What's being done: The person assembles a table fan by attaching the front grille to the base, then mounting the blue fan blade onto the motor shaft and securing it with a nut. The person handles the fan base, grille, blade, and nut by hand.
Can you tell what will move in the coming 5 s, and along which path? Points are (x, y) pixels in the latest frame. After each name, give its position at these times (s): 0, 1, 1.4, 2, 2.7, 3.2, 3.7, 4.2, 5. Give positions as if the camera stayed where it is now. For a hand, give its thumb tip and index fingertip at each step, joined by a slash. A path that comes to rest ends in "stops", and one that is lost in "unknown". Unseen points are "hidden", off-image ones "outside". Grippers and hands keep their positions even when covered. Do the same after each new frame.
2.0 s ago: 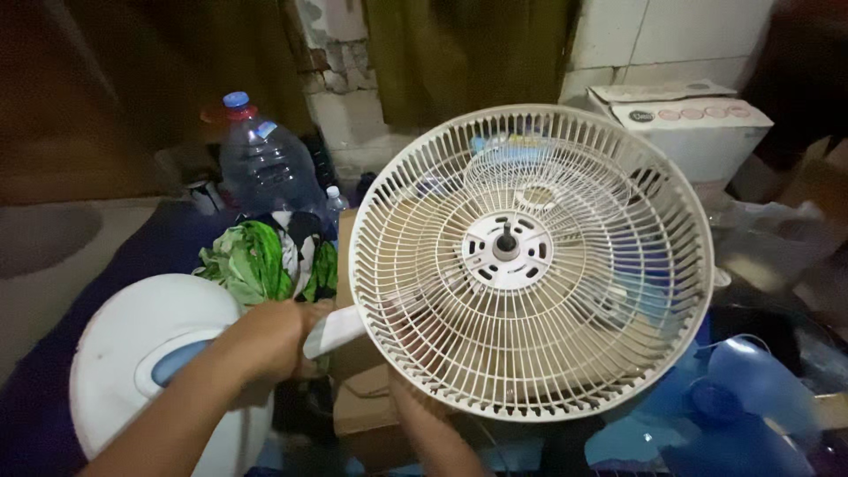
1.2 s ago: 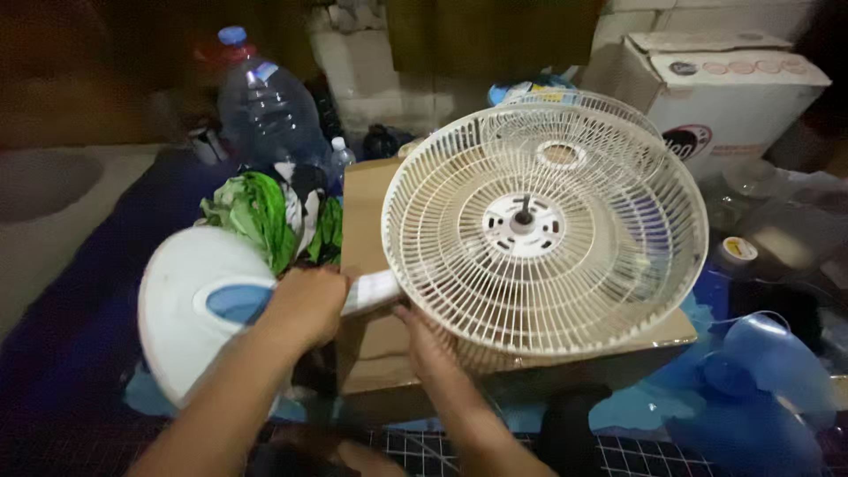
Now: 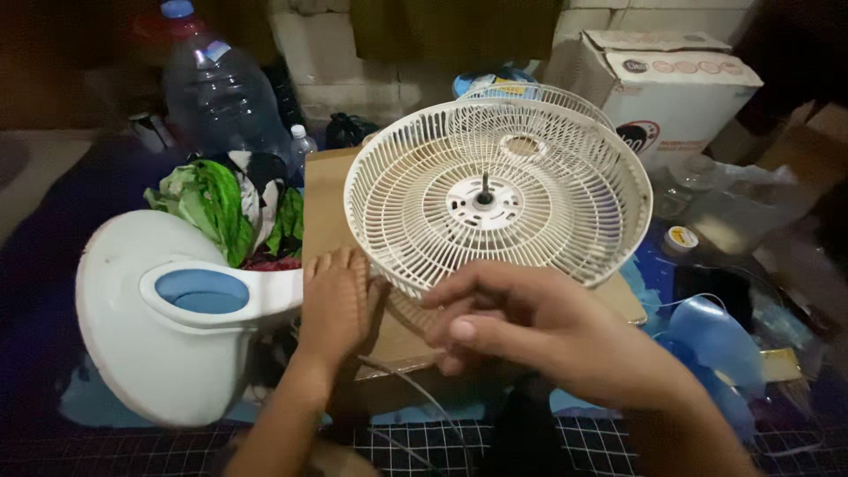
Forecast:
white ridged plastic nut: hidden hidden hidden hidden (492, 181) (485, 193) (490, 199) (489, 183) (486, 199)
left hand: (384, 279)/(366, 257) (367, 258)/(381, 262) (374, 279)/(372, 267) (398, 282)/(394, 251) (387, 288)/(386, 262) (308, 212)/(308, 188) (477, 260)/(447, 173) (472, 257)/(458, 186) (491, 262)/(459, 189)
right hand: (465, 330)/(432, 308) (634, 240)/(633, 226) (606, 258)/(601, 236) (580, 286)/(576, 247) (485, 211)/(487, 151) (473, 218)/(479, 171) (484, 220)/(484, 173) (490, 200)/(487, 160) (498, 224)/(478, 180)

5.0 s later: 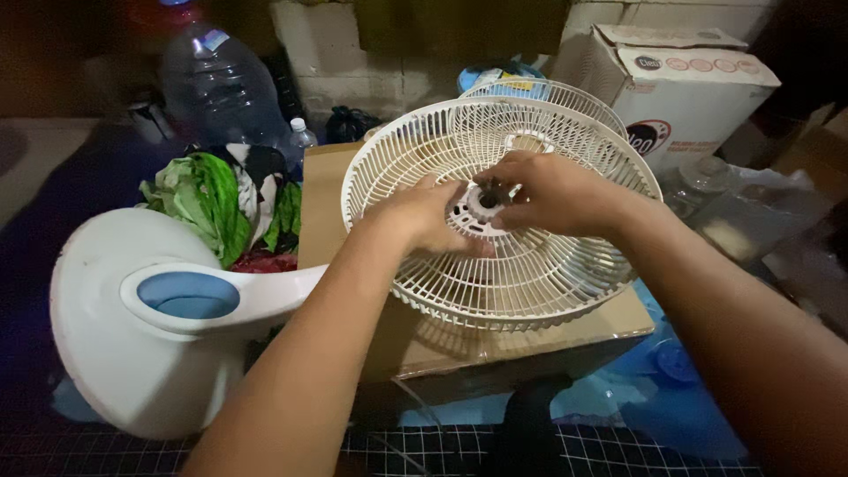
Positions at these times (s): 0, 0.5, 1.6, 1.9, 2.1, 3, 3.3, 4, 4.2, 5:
left hand: (491, 266)/(460, 188) (494, 267)/(465, 183) (490, 266)/(472, 175) (490, 267)/(476, 183) (488, 267)/(471, 173) (490, 268)/(466, 174) stops
right hand: (499, 226)/(479, 180) (498, 226)/(486, 180) (502, 227)/(495, 183) (499, 229)/(497, 186) (499, 231)/(494, 185) (502, 241)/(510, 188) (502, 242)/(512, 188) (498, 238)/(500, 176) (492, 228)/(494, 186) (493, 226)/(479, 183)

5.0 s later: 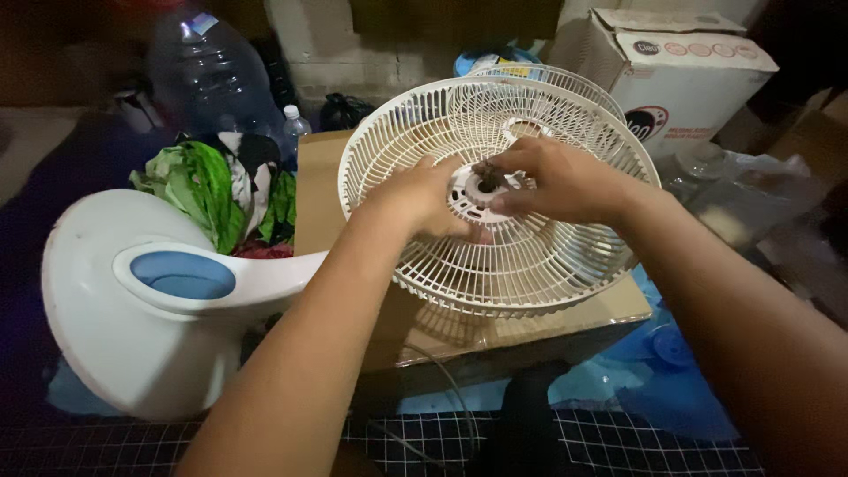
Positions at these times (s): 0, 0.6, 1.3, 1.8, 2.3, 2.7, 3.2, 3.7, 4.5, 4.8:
left hand: (487, 254)/(461, 159) (396, 175)/(303, 115) (368, 207)/(362, 158) (360, 207)/(351, 166) (346, 202)/(348, 176) (338, 201)/(354, 173) (348, 197)/(357, 172) (348, 211)/(336, 168) (350, 214)/(323, 174) (346, 197)/(341, 181)
right hand: (492, 210)/(478, 167) (494, 203)/(484, 167) (494, 206)/(477, 157) (486, 210)/(476, 152) (482, 211)/(482, 159) (491, 211)/(478, 167) (487, 213)/(475, 163) (484, 214)/(480, 161) (478, 211)/(494, 173) (471, 215)/(494, 181)

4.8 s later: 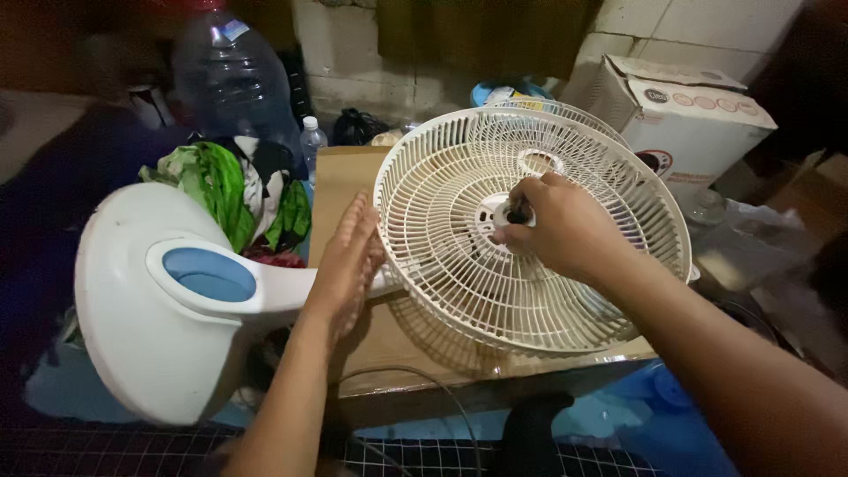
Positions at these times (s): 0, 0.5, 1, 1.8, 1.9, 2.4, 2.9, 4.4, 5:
left hand: (374, 213)/(364, 195) (376, 228)/(363, 188) (388, 230)/(387, 192) (393, 233)/(393, 196) (393, 234)/(393, 196) (390, 232)/(394, 197) (389, 229)/(393, 196) stops
right hand: (496, 240)/(519, 209) (507, 242)/(510, 196) (521, 240)/(515, 198) (529, 238)/(516, 193) (528, 245)/(517, 193) (516, 244)/(532, 206) (524, 245)/(521, 197) (516, 257)/(533, 204) (524, 260)/(544, 217)

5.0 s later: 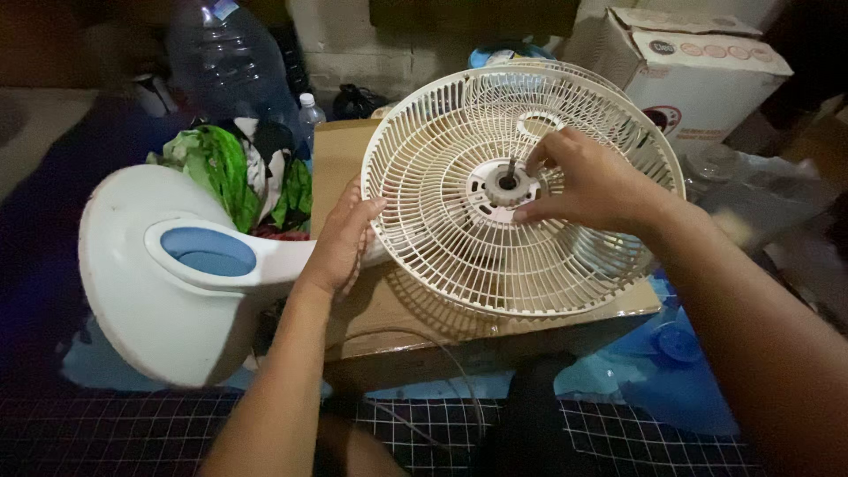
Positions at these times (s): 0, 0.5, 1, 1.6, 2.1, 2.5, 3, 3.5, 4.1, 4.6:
left hand: (379, 199)/(383, 170) (380, 201)/(386, 172) (381, 199)/(387, 171) (380, 202)/(386, 176) (376, 202)/(384, 178) (378, 201)/(386, 178) (376, 202)/(386, 173) (378, 202)/(386, 178) (380, 203)/(388, 178) (383, 188)/(393, 187)
right hand: (518, 223)/(539, 180) (523, 219)/(553, 200) (519, 222)/(532, 179) (513, 203)/(523, 148) (507, 208)/(502, 167) (490, 211)/(521, 171) (488, 207)/(527, 179) (505, 209)/(515, 165) (512, 208)/(507, 168) (507, 212)/(506, 168)

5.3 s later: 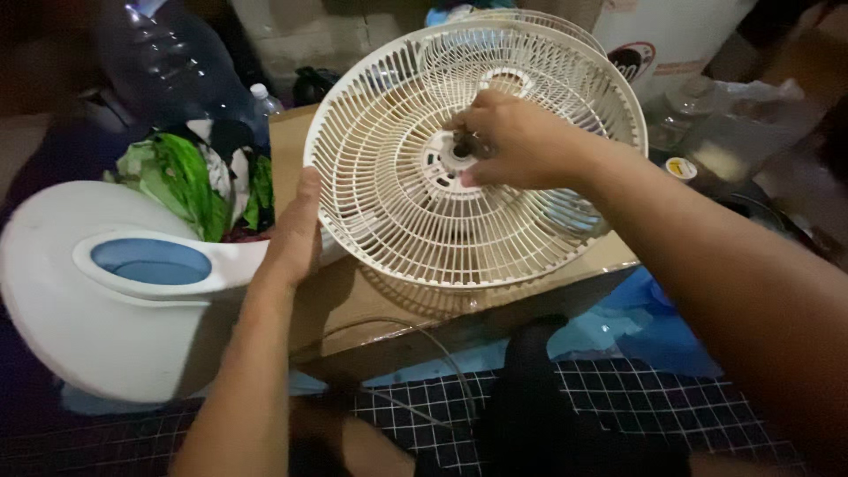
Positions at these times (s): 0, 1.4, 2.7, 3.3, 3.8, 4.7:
round white fan grille: (473, 155) (476, 162) (486, 167) (480, 156) stops
left hand: (308, 170)/(346, 182) (322, 174)/(353, 178) (331, 177)/(355, 179) (325, 169)/(355, 170) (332, 169)/(353, 177) (332, 174)/(354, 172)
right hand: (463, 185)/(449, 127) (468, 184)/(462, 136) (471, 187)/(457, 141) (466, 183)/(456, 137) (462, 176)/(479, 133) (458, 176)/(470, 131)

